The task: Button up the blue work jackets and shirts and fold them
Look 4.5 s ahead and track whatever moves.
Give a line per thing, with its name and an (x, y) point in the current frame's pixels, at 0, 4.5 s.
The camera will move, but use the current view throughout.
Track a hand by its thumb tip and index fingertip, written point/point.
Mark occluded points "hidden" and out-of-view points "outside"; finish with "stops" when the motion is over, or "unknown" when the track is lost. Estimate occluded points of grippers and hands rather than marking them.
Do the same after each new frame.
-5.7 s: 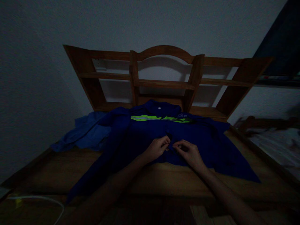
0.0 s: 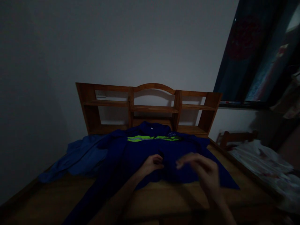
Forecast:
dark blue work jacket with reflective stripe: (155, 153) (162, 184)
left hand: (165, 168)/(163, 161) (145, 199)/(151, 187)

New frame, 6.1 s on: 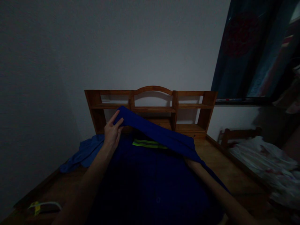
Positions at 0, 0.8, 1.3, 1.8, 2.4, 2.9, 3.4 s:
dark blue work jacket with reflective stripe: (152, 175) (157, 180) (156, 180) (158, 176) (158, 178) (158, 177) (166, 177)
left hand: (124, 120)/(119, 112) (132, 155)/(132, 150) (130, 156)/(131, 152) (130, 155)/(131, 150) (129, 155)/(130, 150) (130, 158)/(133, 151) (137, 167)/(137, 161)

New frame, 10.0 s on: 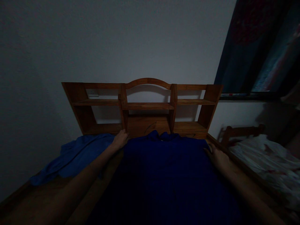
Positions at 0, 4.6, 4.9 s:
dark blue work jacket with reflective stripe: (164, 178) (174, 167) (167, 160)
left hand: (133, 138)/(132, 138) (106, 146)/(117, 137) (129, 141)/(133, 138)
right hand: (205, 149)/(207, 144) (240, 145)/(227, 137) (206, 141)/(202, 138)

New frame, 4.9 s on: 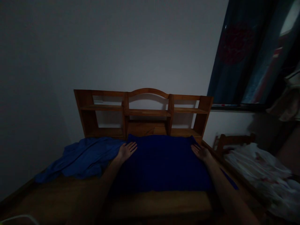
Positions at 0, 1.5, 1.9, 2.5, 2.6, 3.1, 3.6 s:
dark blue work jacket with reflective stripe: (163, 164) (166, 185) (161, 185) (164, 184) (165, 185) (161, 183) (161, 181)

